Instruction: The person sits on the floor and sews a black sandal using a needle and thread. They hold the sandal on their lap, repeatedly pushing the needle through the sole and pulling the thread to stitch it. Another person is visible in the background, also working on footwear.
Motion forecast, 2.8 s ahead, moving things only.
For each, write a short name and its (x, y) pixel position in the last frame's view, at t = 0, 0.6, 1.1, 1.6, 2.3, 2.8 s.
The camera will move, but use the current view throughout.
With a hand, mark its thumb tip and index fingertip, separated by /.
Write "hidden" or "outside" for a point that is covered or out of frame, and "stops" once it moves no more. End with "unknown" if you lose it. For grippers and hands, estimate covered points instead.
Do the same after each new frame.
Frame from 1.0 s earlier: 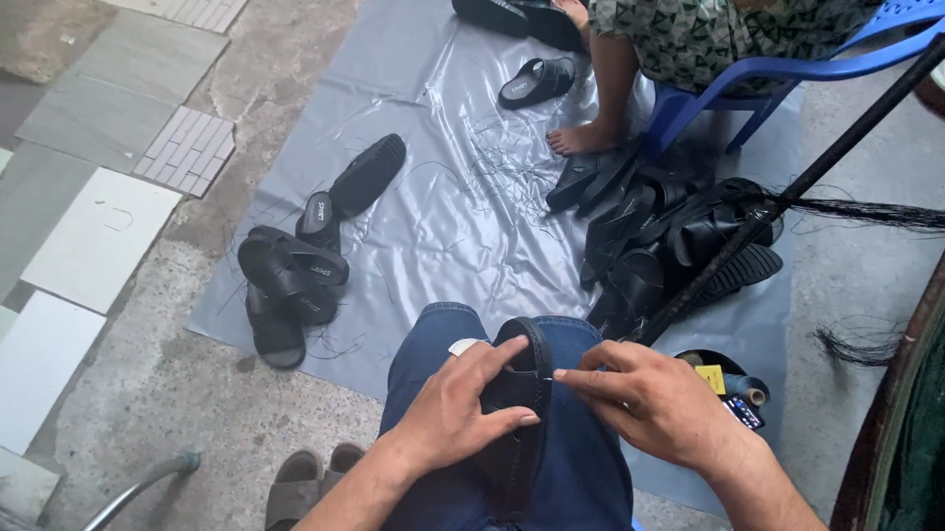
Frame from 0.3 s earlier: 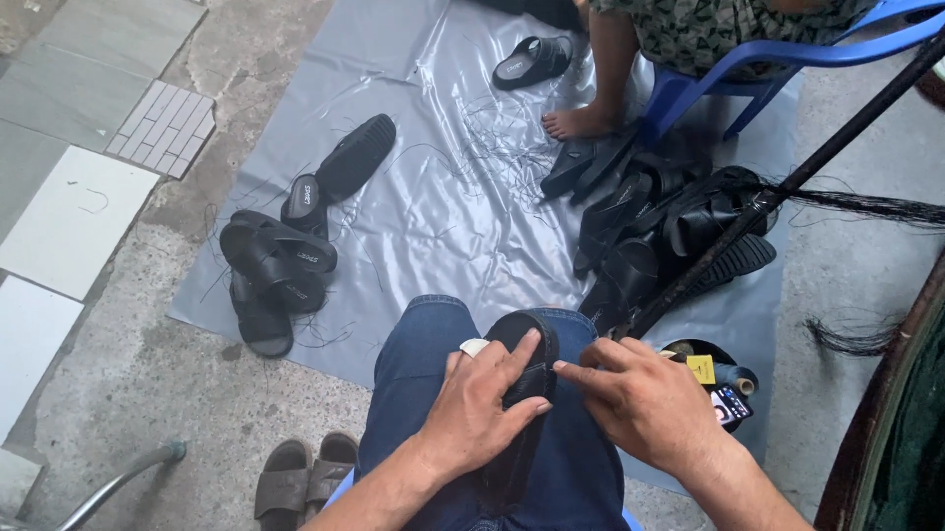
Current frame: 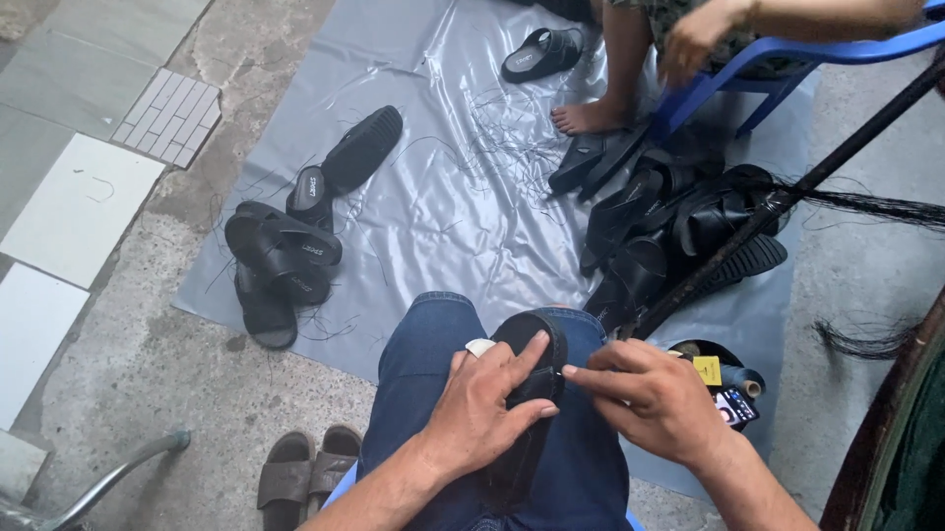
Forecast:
black sandal: (529, 395) (524, 388) (539, 389) (539, 413) (537, 414) (529, 398)
sewing needle (awl): (561, 373) (555, 367) (584, 388) (605, 425) (601, 409) (580, 403)
left hand: (548, 410)/(545, 332) (548, 405)/(547, 330) (554, 420)/(550, 377) (583, 448)/(593, 440) (588, 445)/(596, 437) (560, 430)/(567, 418)
right hand: (590, 387)/(565, 373) (582, 377)/(561, 365) (606, 409)/(596, 393) (622, 432)/(616, 416) (616, 418)/(609, 404) (597, 417)/(590, 396)

